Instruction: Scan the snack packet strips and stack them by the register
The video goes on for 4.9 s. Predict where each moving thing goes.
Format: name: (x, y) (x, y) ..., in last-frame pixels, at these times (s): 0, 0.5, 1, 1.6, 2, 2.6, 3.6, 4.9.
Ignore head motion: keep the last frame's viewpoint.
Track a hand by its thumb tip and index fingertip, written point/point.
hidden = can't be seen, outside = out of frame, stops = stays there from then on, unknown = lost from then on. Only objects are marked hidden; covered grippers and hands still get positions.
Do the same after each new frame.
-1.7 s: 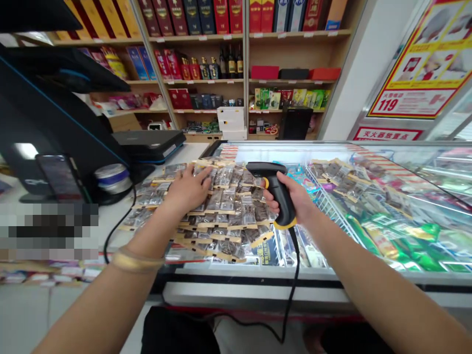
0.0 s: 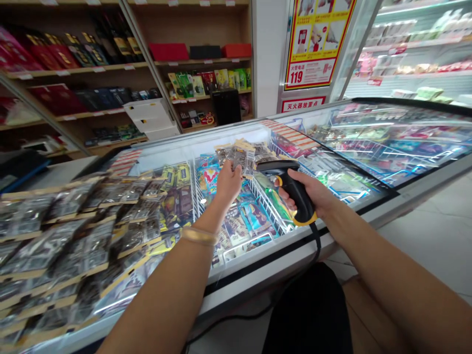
black and yellow barcode scanner: (292, 187) (292, 187) (285, 188) (258, 202) (225, 193) (112, 247) (330, 180) (262, 190)
clear snack packet with tan edges: (244, 159) (241, 159) (231, 160) (210, 169) (155, 193) (25, 249) hidden hidden
clear snack packet with tan edges: hidden hidden hidden hidden hidden hidden (260, 167) (199, 175)
left hand: (239, 167)/(238, 169) (237, 166)/(236, 169) (226, 164)/(226, 167) (206, 177)/(208, 180) unknown
right hand: (284, 171)/(278, 183) (284, 171)/(280, 184) (279, 171)/(271, 185) (250, 186)/(249, 200) (219, 177)/(214, 194) (92, 229)/(99, 247) (328, 161)/(316, 176) (255, 172)/(249, 187)

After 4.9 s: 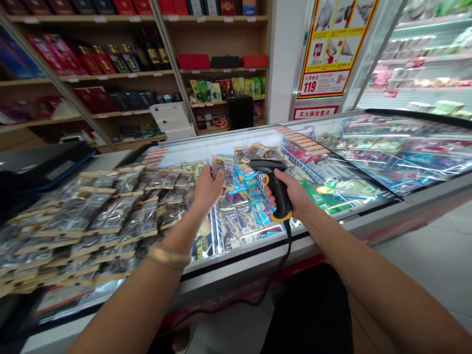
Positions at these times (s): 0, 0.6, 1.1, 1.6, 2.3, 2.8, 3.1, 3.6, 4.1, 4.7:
black and yellow barcode scanner: (276, 185) (248, 202) (251, 199) (180, 201) (197, 194) (294, 170) (302, 162) (306, 160) (298, 167) (258, 165)
clear snack packet with tan edges: (222, 170) (206, 177) (207, 180) hidden hidden hidden hidden hidden hidden hidden
clear snack packet with tan edges: hidden hidden hidden hidden hidden hidden (255, 153) (259, 166) (246, 173) (210, 175)
left hand: (220, 173)/(220, 174) (201, 179)/(204, 179) (198, 179)/(201, 175) unknown
right hand: (271, 170)/(265, 181) (239, 187)/(238, 201) (243, 185)/(241, 198) (170, 185)/(170, 200) (194, 176)/(184, 192) (290, 155)/(285, 165) (300, 149)/(294, 159) (306, 147)/(297, 157) (297, 153)/(289, 164) (255, 151)/(249, 165)

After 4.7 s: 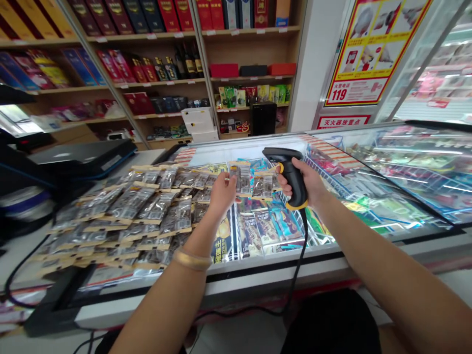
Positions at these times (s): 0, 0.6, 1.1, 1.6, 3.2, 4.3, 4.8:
black and yellow barcode scanner: (291, 173) (284, 197) (286, 196) (209, 192) (299, 189) (300, 191) (223, 187)
clear snack packet with tan edges: (239, 178) (235, 179) (238, 180) (127, 184) hidden hidden hidden
clear snack packet with tan edges: (263, 185) (263, 185) (263, 185) hidden (251, 176) (247, 177) (125, 176)
left hand: (235, 178)/(237, 180) (231, 179)/(233, 181) (231, 179)/(233, 175) (117, 184)/(116, 175) (246, 174)/(245, 179) (244, 170)/(246, 175) (134, 171)/(131, 162)
right hand: (290, 160)/(282, 172) (274, 184)/(273, 198) (279, 182)/(273, 195) (203, 177)/(200, 192) (293, 174)/(283, 186) (294, 176)/(286, 188) (217, 170)/(213, 186)

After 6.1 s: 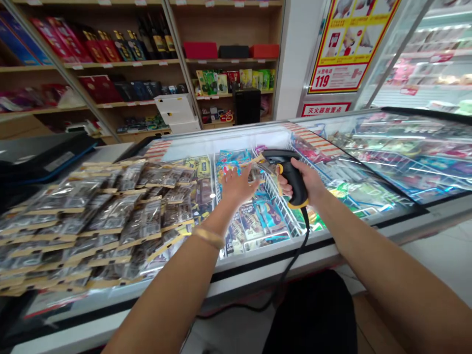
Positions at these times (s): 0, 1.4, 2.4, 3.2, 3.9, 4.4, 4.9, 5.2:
black and yellow barcode scanner: (291, 174) (287, 187) (198, 206) (331, 180) (338, 185) (294, 172) (291, 186) (289, 186)
clear snack packet with tan edges: (253, 171) (237, 167) (75, 204) hidden hidden hidden hidden hidden
clear snack packet with tan edges: hidden hidden (294, 186) (294, 186) (283, 194) (264, 200) (237, 177) (239, 175)
left hand: (258, 180)/(248, 165) (234, 171)/(239, 165) (116, 203)/(121, 185) (255, 180)/(251, 165) (289, 207)/(287, 187) (269, 216)/(260, 196) (242, 179)/(241, 176) (242, 179)/(241, 181)
right hand: (288, 157)/(280, 170) (277, 172)/(275, 186) (188, 191)/(187, 206) (328, 164)/(315, 177) (337, 169)/(324, 180) (292, 154)/(282, 167) (289, 170)/(278, 183) (288, 171)/(275, 186)

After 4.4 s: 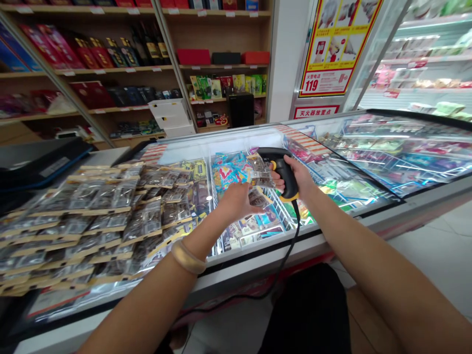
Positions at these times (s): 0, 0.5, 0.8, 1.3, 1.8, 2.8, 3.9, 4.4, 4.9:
black and yellow barcode scanner: (284, 170) (281, 182) (279, 182) (279, 180) (200, 180) (264, 168) (296, 170) (297, 169) (290, 178)
clear snack packet with tan edges: (257, 198) (232, 177) (233, 174) (229, 175) hidden hidden hidden hidden hidden
clear snack packet with tan edges: (260, 177) (260, 177) (260, 177) (260, 177) (260, 177) (260, 177) (265, 192) (255, 171) (245, 170)
left hand: (262, 212)/(254, 194) (236, 178)/(236, 176) (236, 178)/(235, 180) (228, 174)/(226, 168) unknown
right hand: (281, 154)/(273, 166) (278, 168)/(269, 180) (277, 169)/(266, 183) (276, 167)/(267, 179) (192, 161)/(187, 180) (260, 154)/(252, 167) (296, 156)/(286, 167) (297, 157)/(286, 168) (289, 166)/(281, 178)

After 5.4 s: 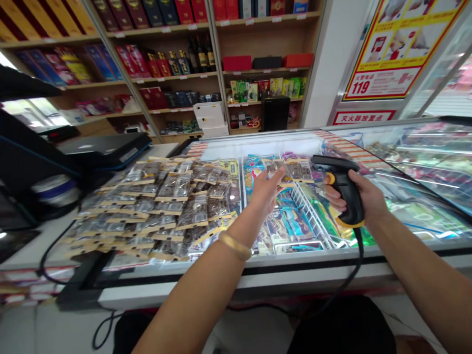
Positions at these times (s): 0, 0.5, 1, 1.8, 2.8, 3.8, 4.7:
black and yellow barcode scanner: (344, 185) (259, 178) (253, 186) (347, 170) (345, 176) (336, 185) (261, 180)
clear snack packet with tan edges: (277, 172) (163, 171) (167, 177) hidden hidden hidden hidden
clear snack packet with tan edges: (300, 171) (300, 171) (300, 171) (300, 171) (287, 174) (281, 171) (157, 150)
left hand: (282, 169)/(278, 168) (181, 168)/(179, 159) (178, 173)/(176, 164) (282, 166)/(273, 155) (291, 184)/(279, 177) (278, 174)/(275, 170) (142, 148)/(145, 143)
right hand: (345, 172)/(328, 183) (255, 162)/(247, 177) (249, 170)/(242, 183) (346, 156)/(332, 168) (346, 162)/(334, 172) (333, 170)/(321, 182) (259, 164)/(249, 178)

